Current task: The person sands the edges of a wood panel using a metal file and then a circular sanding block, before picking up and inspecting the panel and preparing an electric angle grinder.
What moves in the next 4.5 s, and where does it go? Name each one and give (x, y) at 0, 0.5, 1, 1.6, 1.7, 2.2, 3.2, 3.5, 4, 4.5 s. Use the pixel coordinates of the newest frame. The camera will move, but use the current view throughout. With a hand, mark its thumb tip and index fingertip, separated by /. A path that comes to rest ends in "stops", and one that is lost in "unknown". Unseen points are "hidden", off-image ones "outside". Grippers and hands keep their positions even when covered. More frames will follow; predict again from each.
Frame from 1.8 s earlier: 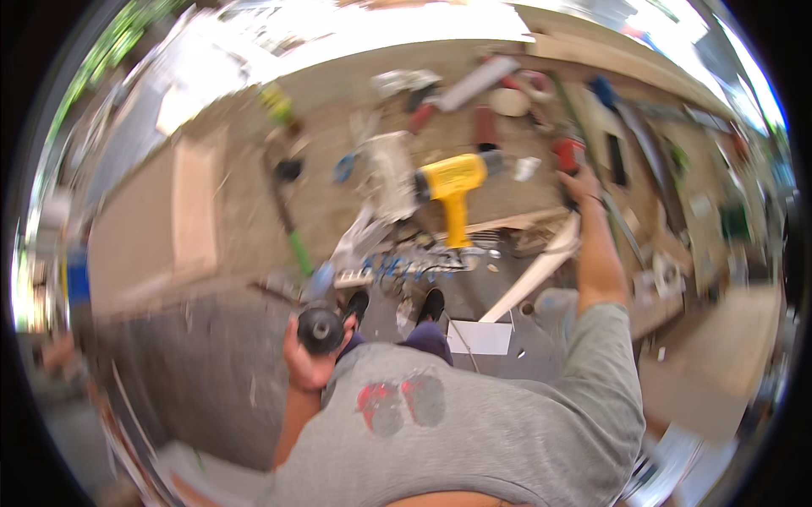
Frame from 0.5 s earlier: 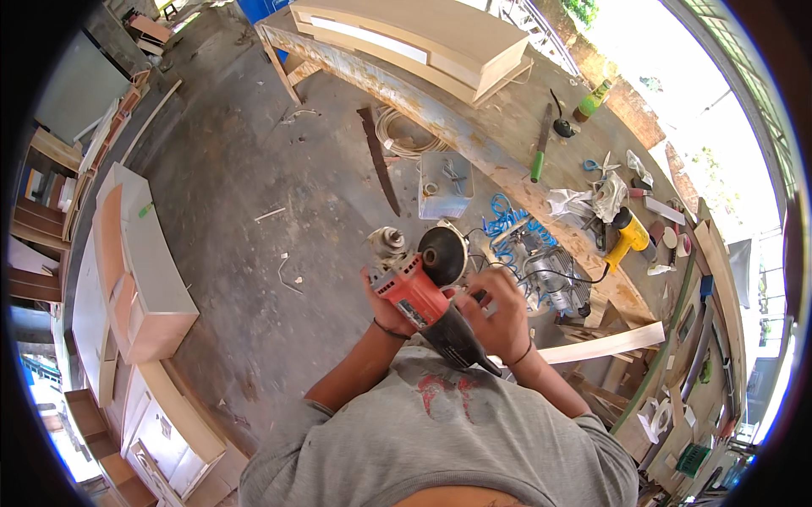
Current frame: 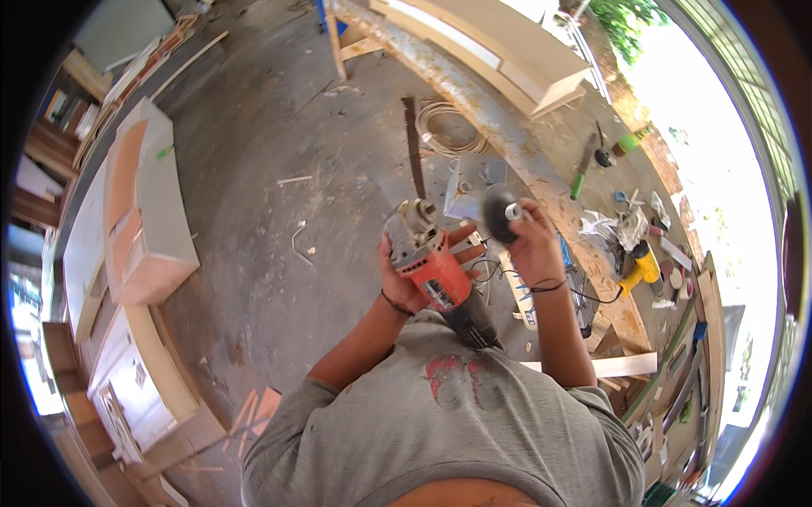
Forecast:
red and black corded angle grinder: (440, 278) (443, 285) (442, 295) (442, 292) (440, 291) (437, 292) (447, 294) (449, 297) (450, 294) (458, 320)
round black sanding disc pad: (502, 215) (461, 210) (460, 217) (464, 213) (457, 214) (456, 215) (479, 216) (486, 220) (483, 222) (502, 287)
left hand: (372, 232)/(448, 223) (380, 237)/(449, 230) (385, 245)/(458, 240) (381, 245)/(456, 241) (381, 243)/(455, 239) (378, 244)/(452, 242) (396, 249)/(469, 246) (397, 254)/(472, 249) (402, 252)/(472, 248) (429, 309)/(487, 260)
right hand: (511, 223)/(512, 197) (464, 238)/(462, 171) (486, 258)/(464, 182) (472, 212)/(462, 180) (470, 198)/(460, 156) (485, 188)/(477, 165) (476, 196)/(476, 185) (496, 195)/(491, 175) (534, 201)/(498, 127) (482, 314)/(491, 301)

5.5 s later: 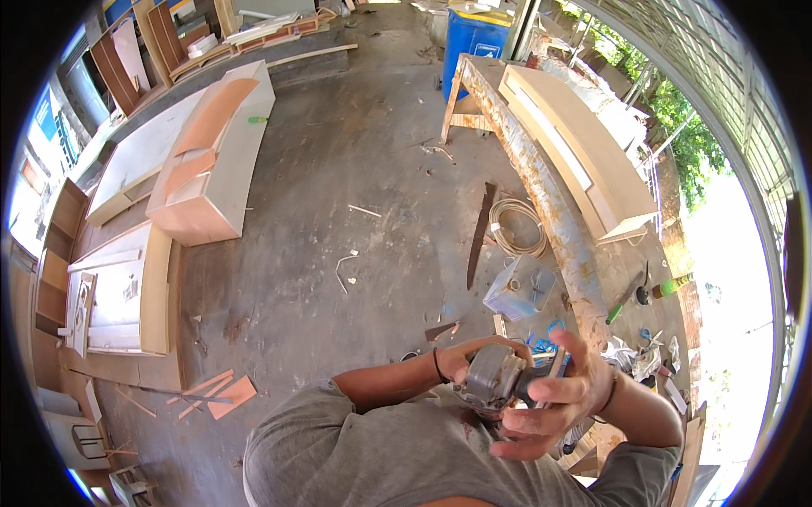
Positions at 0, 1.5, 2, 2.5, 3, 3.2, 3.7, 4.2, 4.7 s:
red and black corded angle grinder: (492, 387) (484, 392) (394, 290) (326, 308) (368, 364) (407, 363) (430, 362) (423, 361) (425, 357)
round black sanding disc pad: (548, 383) (537, 405) (380, 220) (305, 255) (350, 331) (393, 338) (416, 342) (409, 340) (410, 337)
left hand: (456, 385)/(527, 376) (476, 387)/(523, 377) (337, 256)/(387, 252) (285, 289)/(312, 275) (339, 341)/(359, 344) (378, 345)/(399, 348) (403, 349)/(425, 350) (394, 348)/(418, 346) (397, 344)/(419, 344)
right hand: (511, 410)/(506, 430) (505, 421)/(516, 416) (482, 384)/(479, 383) (508, 380)/(507, 377) (525, 345)/(524, 349) (520, 346)/(521, 350) (506, 342)/(509, 338) (502, 343)/(507, 339) (497, 345)/(501, 345)

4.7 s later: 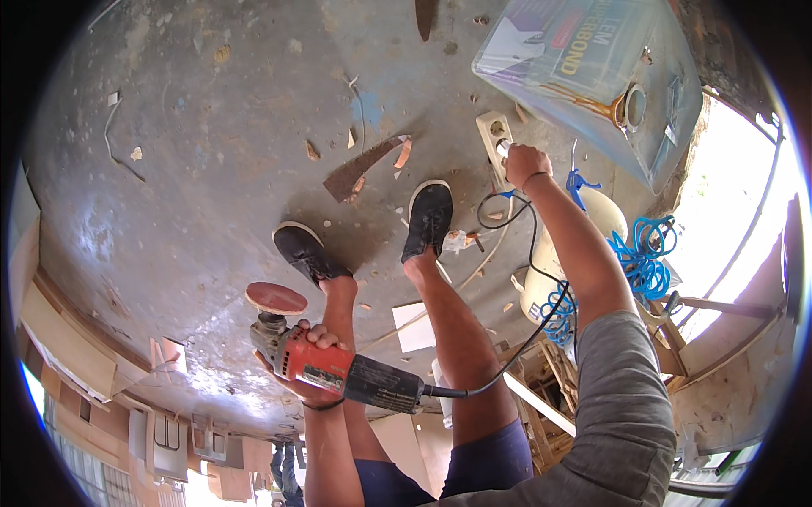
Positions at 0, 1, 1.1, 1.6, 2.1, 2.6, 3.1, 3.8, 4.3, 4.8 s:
red and black corded angle grinder: (330, 369) (326, 369) (330, 367) (353, 360) (346, 354) (344, 376) (345, 372) (341, 375) (342, 375) (339, 382)
round black sanding disc pad: (275, 299) (274, 300) (279, 295) (299, 282) (288, 286) (285, 301) (286, 300) (281, 303) (281, 306) (280, 315)
left hand: (257, 354)/(304, 326) (256, 353)/(302, 323) (254, 352)/(303, 321) (275, 348)/(316, 313) (278, 337)/(308, 314) (272, 359)/(309, 326) (265, 358)/(311, 324) (262, 360)/(309, 327) (261, 363)/(309, 329) (262, 372)/(304, 346)
right hand: (507, 162)/(514, 159) (516, 159)/(520, 154) (521, 159)/(526, 152) (518, 152)/(517, 138) (517, 149)/(522, 139) (516, 156)/(523, 140) (516, 159)/(524, 153) (509, 152)/(517, 138) (505, 184)/(516, 177) (512, 203)/(534, 173)

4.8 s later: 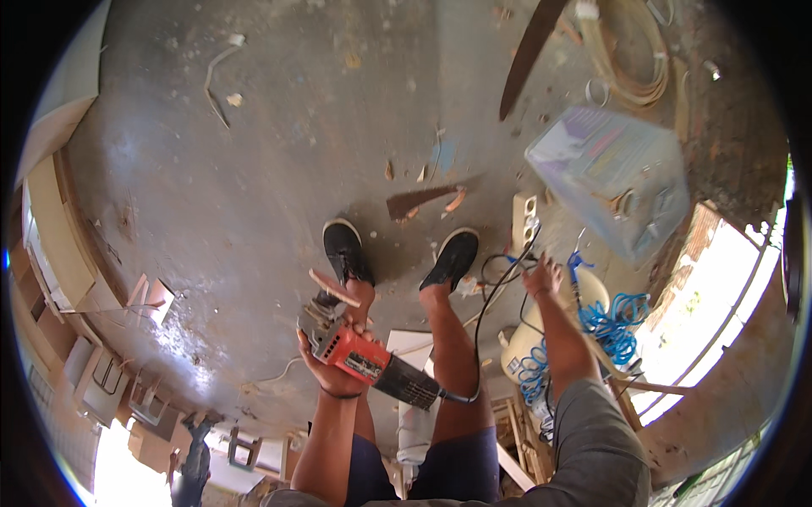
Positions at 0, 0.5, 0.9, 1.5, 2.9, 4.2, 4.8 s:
red and black corded angle grinder: (364, 360) (280, 502) hidden hidden hidden hidden hidden
round black sanding disc pad: (334, 289) (161, 443) hidden hidden hidden hidden hidden
left hand: (293, 333)/(346, 321) outside/(231, 467) unknown
right hand: (520, 271)/(543, 252) outside/(307, 479) unknown

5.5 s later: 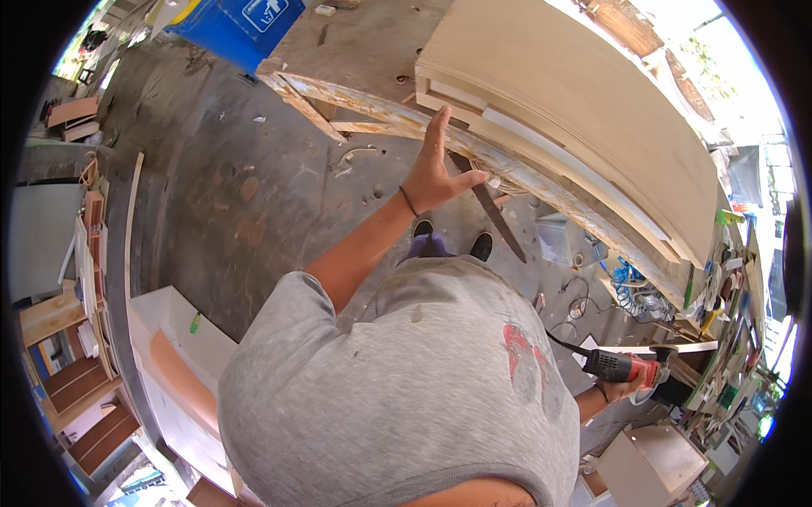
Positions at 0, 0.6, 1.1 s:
red and black corded angle grinder: (632, 370) (637, 344) (669, 304)
round black sanding disc pad: (664, 356) (672, 316) (677, 252)
left hand: (483, 178)/(446, 108) (453, 194)/(422, 136) (417, 199)/(398, 171)
right hand: (646, 368)/(637, 354) (651, 334)/(648, 332) (663, 295)/(670, 291)

